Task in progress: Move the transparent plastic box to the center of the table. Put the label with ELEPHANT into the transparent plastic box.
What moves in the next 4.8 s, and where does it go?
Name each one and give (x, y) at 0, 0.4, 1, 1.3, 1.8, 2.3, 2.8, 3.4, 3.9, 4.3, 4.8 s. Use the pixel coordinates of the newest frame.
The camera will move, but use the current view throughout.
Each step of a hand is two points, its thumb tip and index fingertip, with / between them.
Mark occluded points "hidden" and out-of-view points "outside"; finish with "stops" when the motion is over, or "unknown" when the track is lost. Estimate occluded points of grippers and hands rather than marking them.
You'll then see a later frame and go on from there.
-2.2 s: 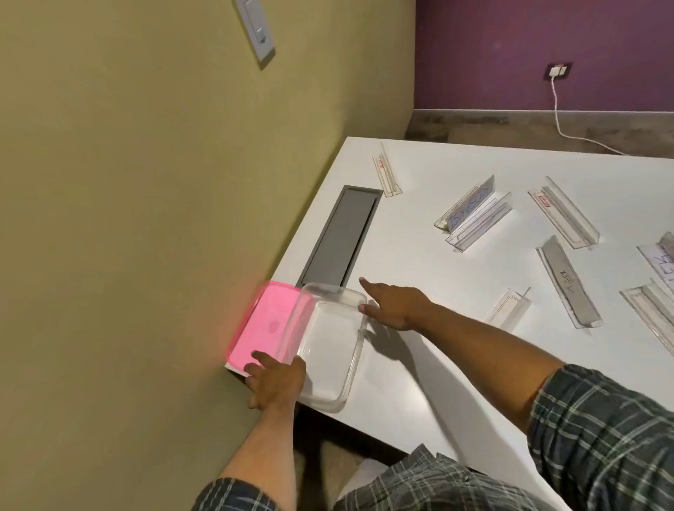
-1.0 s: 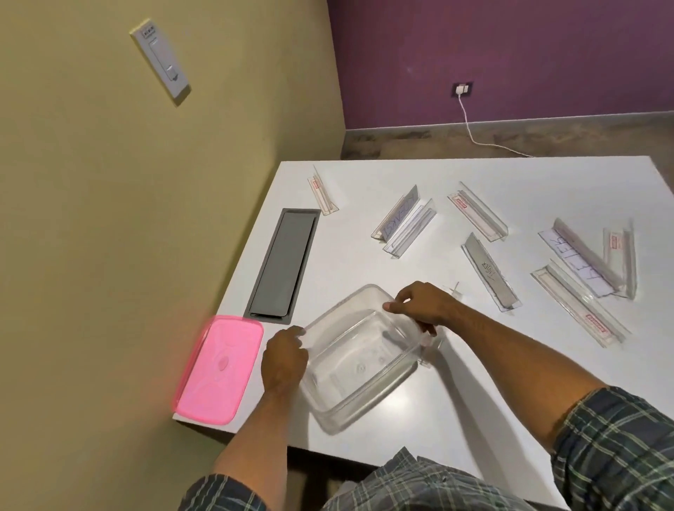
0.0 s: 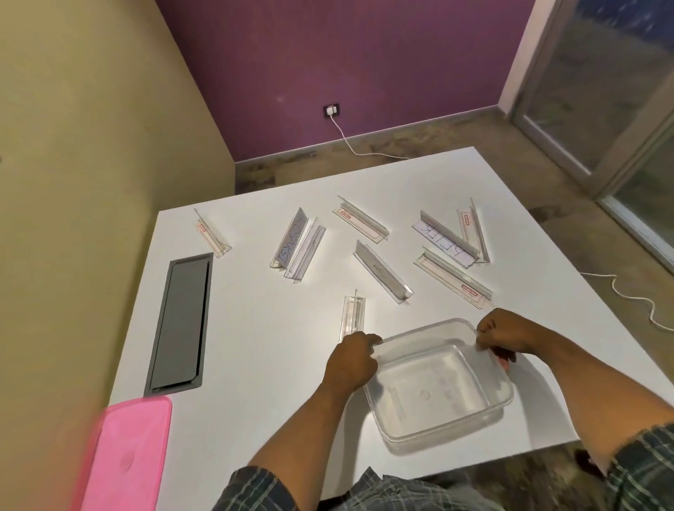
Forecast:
transparent plastic box: (437, 381) (412, 385) (386, 377) stops
clear label stand marked ELEPHANT: (353, 317) (353, 317) (353, 317) (353, 317) (341, 316) (327, 306) (351, 318) (391, 366) (384, 371) (375, 375) (372, 363)
left hand: (361, 361)/(379, 341) (348, 360)/(362, 345) (335, 330)/(334, 345) (334, 336)/(338, 337) (325, 334)/(330, 338) (293, 307)/(303, 299) (332, 303)/(337, 308) (375, 379)/(373, 365) (362, 381)/(362, 370) (357, 380)/(355, 372) (354, 364)/(353, 356)
right hand: (487, 349)/(499, 347) (466, 360)/(473, 359) (423, 306)/(443, 325) (389, 302)/(387, 289) (367, 307)/(355, 280) (356, 300)/(335, 269) (378, 316)/(365, 283) (418, 370)/(415, 341) (417, 375)/(411, 354) (409, 359)/(401, 352) (418, 371)/(401, 357)

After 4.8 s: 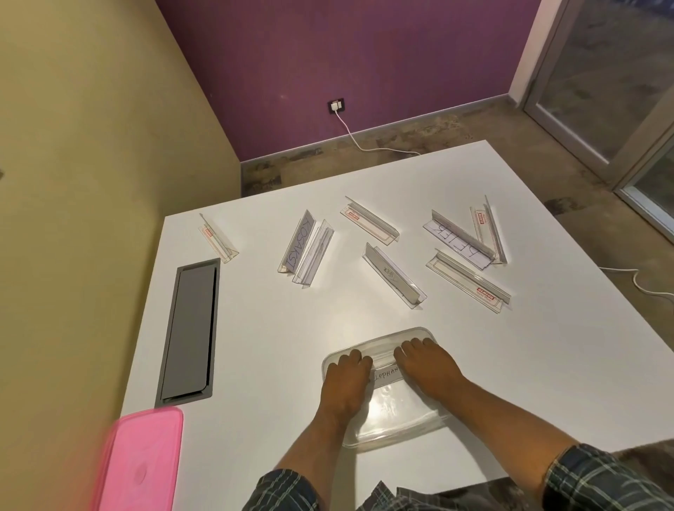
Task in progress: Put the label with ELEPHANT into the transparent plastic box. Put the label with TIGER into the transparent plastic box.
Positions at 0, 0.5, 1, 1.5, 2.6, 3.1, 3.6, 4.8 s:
clear label stand marked TIGER: (394, 276) (394, 276) (387, 266) (378, 252) (394, 385) (388, 397) (386, 400) (391, 398)
left hand: (366, 374)/(365, 366) (383, 328)/(381, 318) (399, 299)/(402, 288) (399, 276)/(392, 268) (358, 403)/(372, 376) (354, 407)/(359, 399) (352, 411)/(354, 398) (454, 277)/(443, 242)
right hand: (433, 381)/(415, 366) (391, 309)/(399, 314) (408, 285)/(406, 287) (401, 278)/(398, 270) (412, 403)/(400, 370) (413, 408)/(409, 388) (419, 408)/(409, 390) (510, 283)/(517, 297)

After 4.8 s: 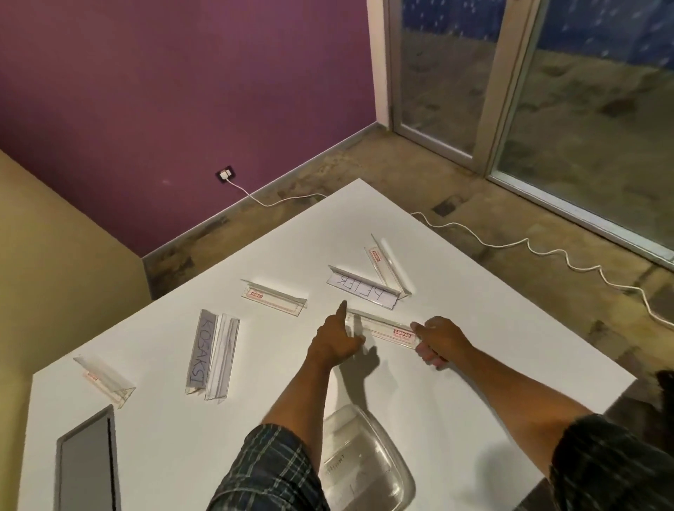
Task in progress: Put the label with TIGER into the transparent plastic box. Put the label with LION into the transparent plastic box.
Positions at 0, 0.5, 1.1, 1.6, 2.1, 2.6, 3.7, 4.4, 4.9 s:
clear label stand with short handwritten word (LION/DOG): (383, 328) (387, 331) (374, 328) (300, 364) (256, 429) (296, 472) (328, 474) (330, 470) (333, 471)
left hand: (361, 339)/(342, 303) (360, 311)/(357, 310) (341, 337)/(337, 328) (281, 360)/(283, 367) (246, 420)/(249, 416) (296, 472)/(299, 464) (298, 501)/(290, 491) (299, 495)/(295, 487) (243, 420)/(244, 435)

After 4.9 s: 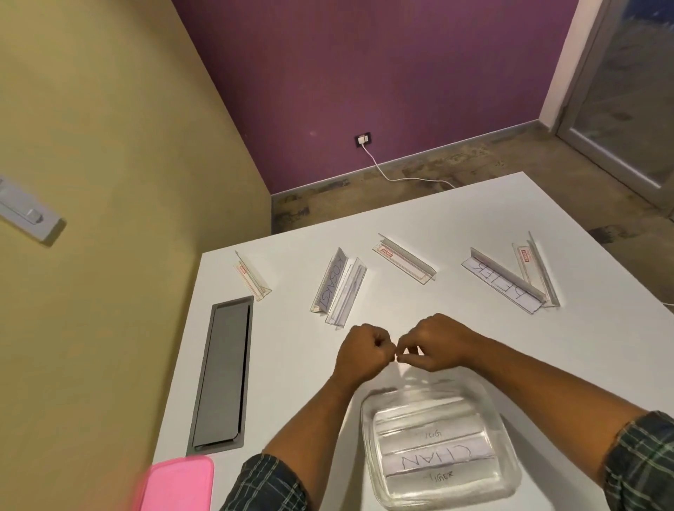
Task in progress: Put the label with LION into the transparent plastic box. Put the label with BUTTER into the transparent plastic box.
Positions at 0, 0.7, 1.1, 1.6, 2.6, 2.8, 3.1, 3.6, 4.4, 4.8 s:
clear label stand marked BUTTER: (348, 293) (346, 289) (358, 294) (372, 318) (435, 415) (436, 441) (442, 465) (441, 467) (440, 474) (440, 474)
left hand: (383, 346)/(380, 358) (337, 313)/(335, 310) (335, 312)/(343, 312) (333, 331)/(345, 325) (404, 432)/(397, 421) (406, 455)/(396, 438) (412, 475)/(403, 464) (405, 467)/(405, 458) (411, 432)/(394, 440) (337, 330)/(334, 349)
right hand: (401, 355)/(397, 349) (362, 297)/(355, 264) (379, 300)/(367, 254) (403, 314)/(384, 287) (478, 431)/(456, 389) (481, 460)/(462, 416) (495, 477)/(485, 441) (491, 466)/(487, 458) (452, 437)/(474, 433) (385, 335)/(406, 334)

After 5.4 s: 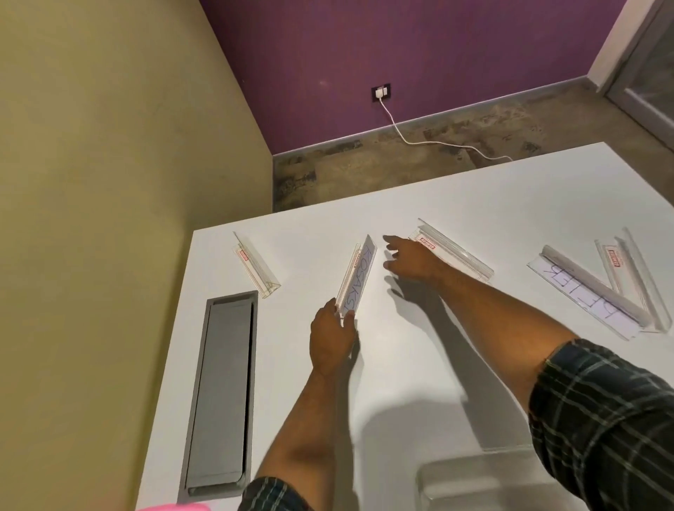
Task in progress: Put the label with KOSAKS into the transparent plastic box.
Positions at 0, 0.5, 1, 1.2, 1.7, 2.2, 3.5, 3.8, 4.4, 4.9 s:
clear label stand marked KOSAKS: (357, 277) (362, 279) (383, 304) (387, 327) (443, 397) (490, 478) (484, 466) (484, 466) (463, 465) (463, 465)
left hand: (349, 310)/(344, 306) (344, 310)/(351, 311) (338, 331)/(351, 328) (337, 355)/(351, 351) (389, 411)/(399, 413) (434, 502)/outside (440, 496)/(439, 483) (450, 509)/(444, 488) (416, 415)/(392, 438) (277, 343)/(278, 337)
right hand: (388, 264)/(387, 236) (386, 270)/(383, 236) (426, 305)/(411, 266) (448, 342)/(426, 298) (519, 470)/(501, 387) outside/(547, 477) (573, 501)/(557, 489) (564, 510)/(539, 477) (463, 467)/(445, 433) (317, 353)/(314, 303)

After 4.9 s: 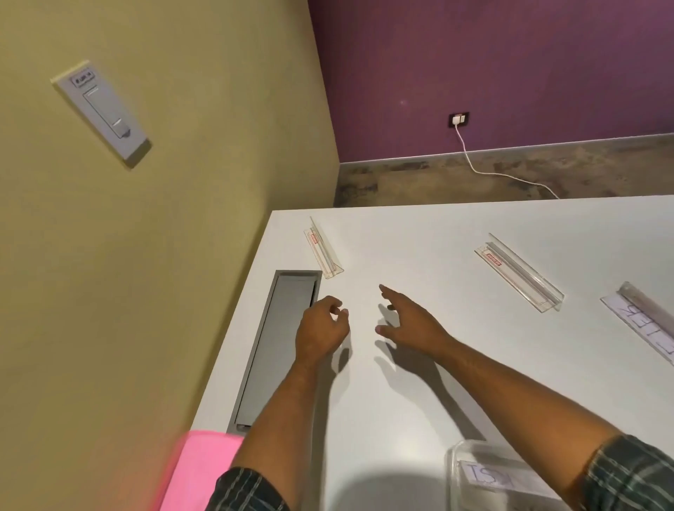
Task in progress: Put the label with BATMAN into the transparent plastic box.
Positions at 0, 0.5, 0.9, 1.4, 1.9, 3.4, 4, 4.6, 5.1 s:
clear label stand marked BATMAN: (323, 250) (323, 250) (320, 244) (333, 251) (370, 286) (560, 506) outside outside outside
left hand: (344, 311)/(344, 308) (338, 280)/(329, 259) (337, 270)/(331, 255) (339, 271)/(340, 261) (348, 303)/(353, 288) (539, 505)/(502, 480) (488, 503)/(482, 480) (488, 510)/(485, 465) (567, 425)/(550, 420)
right hand: (378, 329)/(381, 285) (340, 304)/(348, 266) (339, 299)/(336, 264) (343, 302)/(338, 264) (378, 340)/(363, 287) outside/(579, 475) outside/(559, 481) outside/(557, 467) (616, 454)/(605, 417)

